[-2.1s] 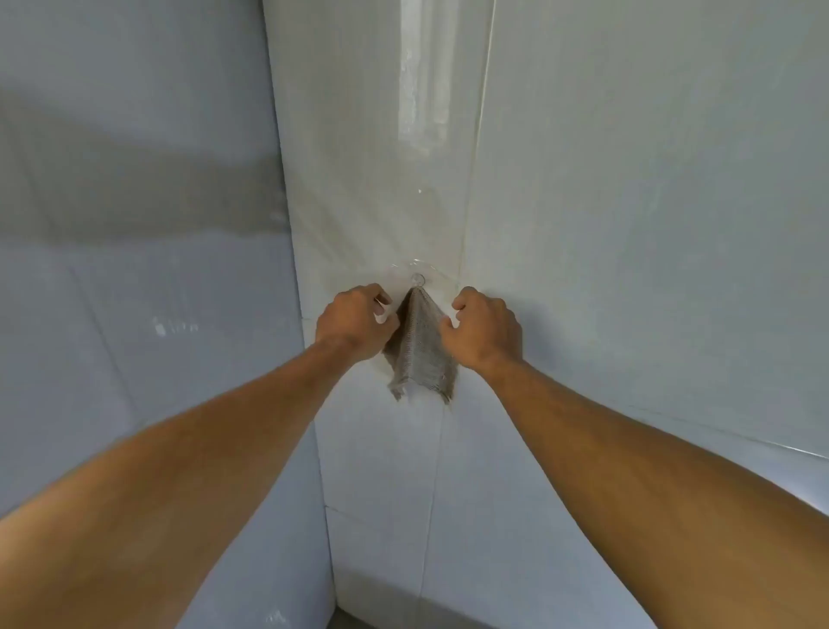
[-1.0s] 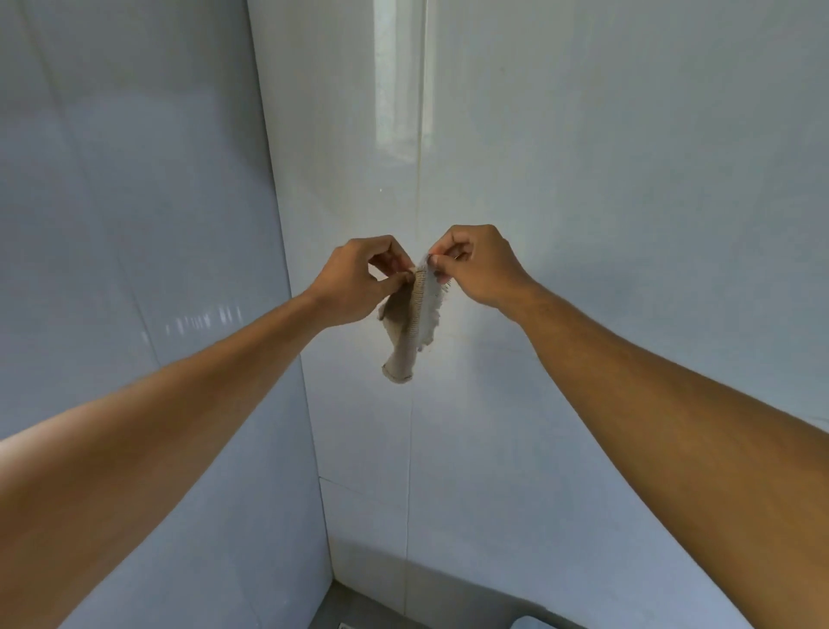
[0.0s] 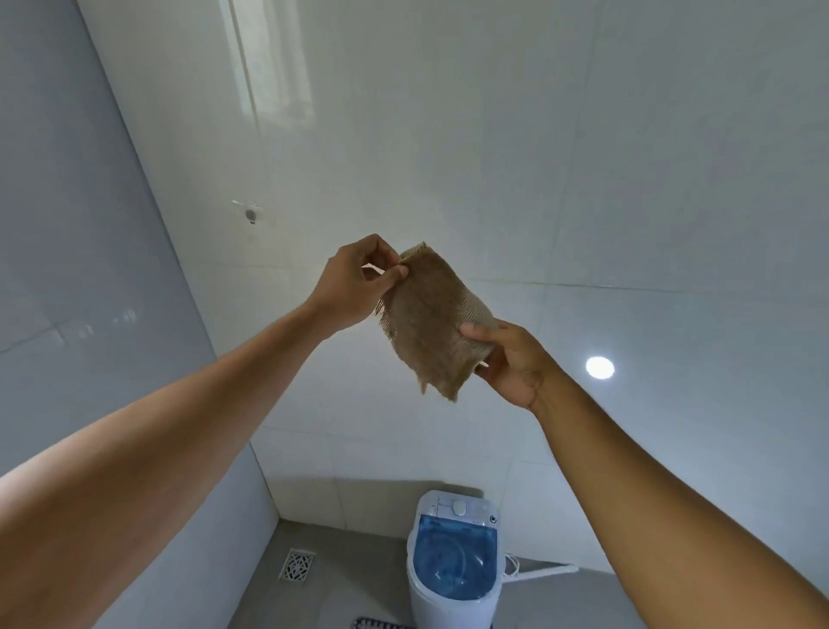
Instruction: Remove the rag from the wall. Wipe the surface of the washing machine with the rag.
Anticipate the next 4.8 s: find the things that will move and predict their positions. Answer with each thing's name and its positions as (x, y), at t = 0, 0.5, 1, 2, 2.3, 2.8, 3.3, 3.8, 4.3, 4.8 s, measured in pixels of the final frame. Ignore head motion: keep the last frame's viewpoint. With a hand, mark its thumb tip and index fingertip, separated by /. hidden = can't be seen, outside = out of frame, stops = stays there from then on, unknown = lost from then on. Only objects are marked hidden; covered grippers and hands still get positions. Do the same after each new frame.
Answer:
brown frayed rag: (434, 320) (453, 384) (479, 491) (527, 550) (518, 540) (485, 506) (478, 510) (507, 531) (492, 518) (494, 547)
left hand: (404, 270)/(396, 271) (426, 354)/(419, 356) (438, 468)/(437, 458) (413, 561)/(416, 531) stops
right hand: (461, 331)/(452, 322) (468, 365)/(450, 360) (503, 483)/(484, 473) (536, 546)/(534, 542) (523, 532)/(520, 533) (481, 511)/(485, 502) (470, 526)/(470, 505) (507, 525)/(501, 520) (485, 532)/(490, 522) (490, 558)/(495, 540)

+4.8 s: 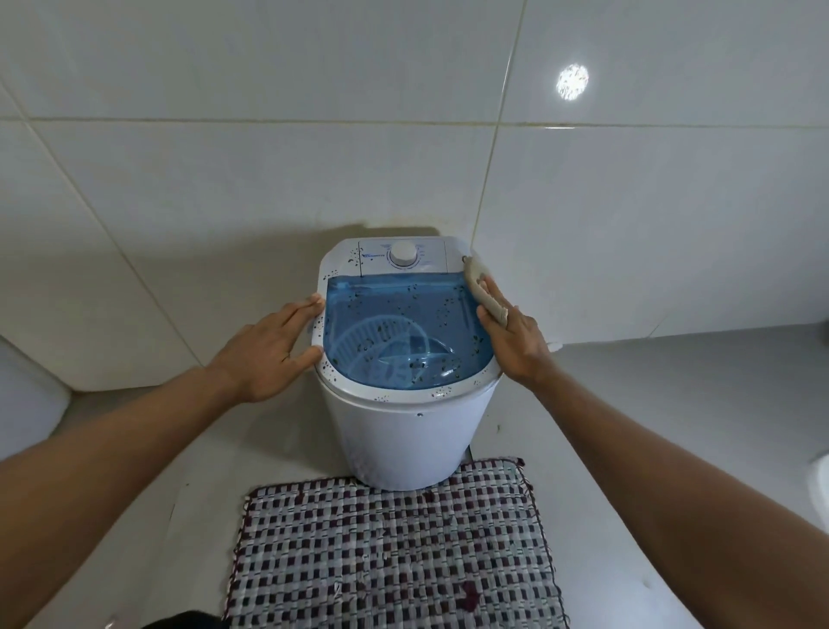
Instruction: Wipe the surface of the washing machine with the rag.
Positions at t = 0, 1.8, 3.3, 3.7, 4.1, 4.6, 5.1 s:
brown frayed rag: (483, 291) (474, 441) (337, 366) (331, 319) (307, 302) (396, 206) (397, 241)
left hand: (322, 344)/(319, 301) (319, 348)/(318, 302) (293, 338)/(298, 311) (255, 336)/(269, 315) (275, 361)/(274, 333) (310, 348)/(308, 309) (317, 347)/(314, 310)
right hand: (483, 305)/(483, 278) (501, 419)/(471, 418) (308, 412)/(305, 357) (282, 345)/(305, 359) (297, 293)/(314, 296) (426, 188)/(410, 180) (348, 243)/(363, 249)

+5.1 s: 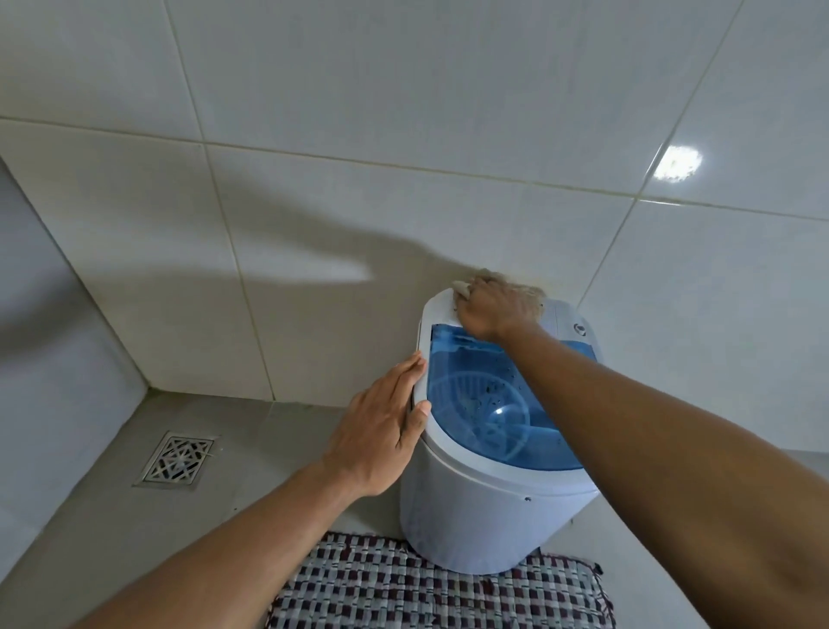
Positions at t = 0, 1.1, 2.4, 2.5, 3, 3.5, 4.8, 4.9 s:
brown frayed rag: (509, 297) (520, 318) (588, 371) (593, 383) (619, 476) (698, 367) (545, 422) (549, 432)
right hand: (460, 292)/(468, 299) (501, 293)/(498, 312) (572, 401)/(552, 361) (579, 416)/(556, 374) (627, 528)/(580, 484) (719, 329)/(687, 351) (524, 476)/(500, 419) (528, 491)/(505, 431)

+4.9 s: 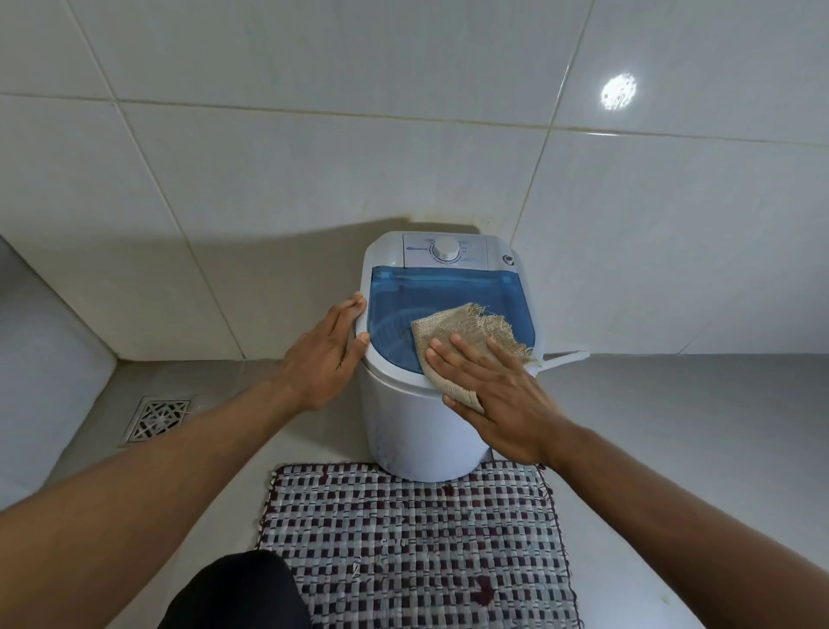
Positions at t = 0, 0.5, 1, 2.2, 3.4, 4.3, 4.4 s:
brown frayed rag: (466, 345) (508, 412) (554, 293) (407, 301) (499, 358) (562, 330) (536, 323)
left hand: (367, 331)/(362, 301) (366, 331)/(362, 299) (365, 330)/(363, 297) (365, 331)/(362, 300) (359, 331)/(360, 298) (396, 312)/(405, 301) (424, 303)/(433, 297)
right hand: (449, 393)/(432, 349) (532, 371)/(499, 379) (576, 264)/(543, 288) (379, 336)/(367, 302) (502, 397)/(470, 370) (602, 289)/(583, 293) (577, 282)/(555, 290)

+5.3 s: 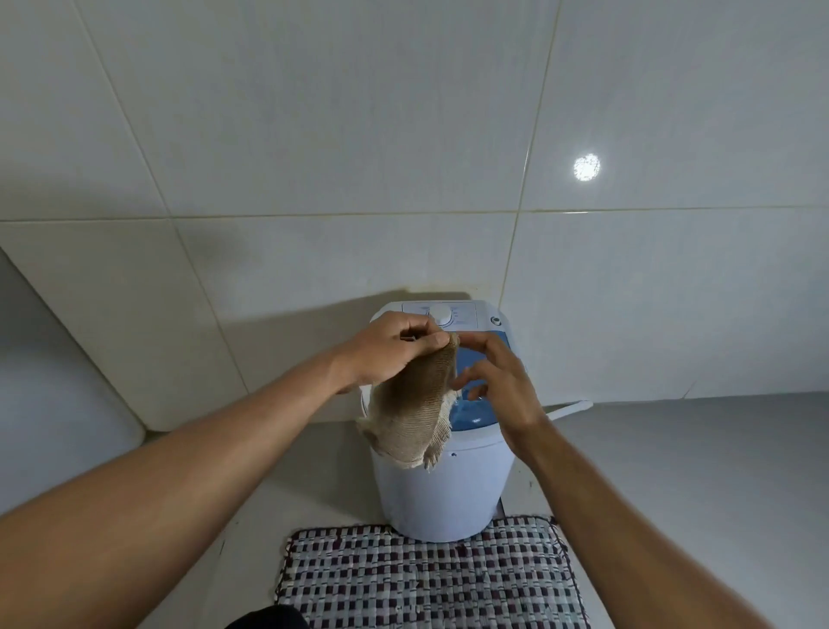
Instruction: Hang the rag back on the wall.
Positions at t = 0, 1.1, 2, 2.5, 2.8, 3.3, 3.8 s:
brown frayed rag: (412, 402) (461, 206) hidden outside outside outside outside
left hand: (443, 335)/(444, 349) (415, 160)/(415, 170) unknown
right hand: (466, 372)/(451, 344) (465, 147)/(470, 161) unknown

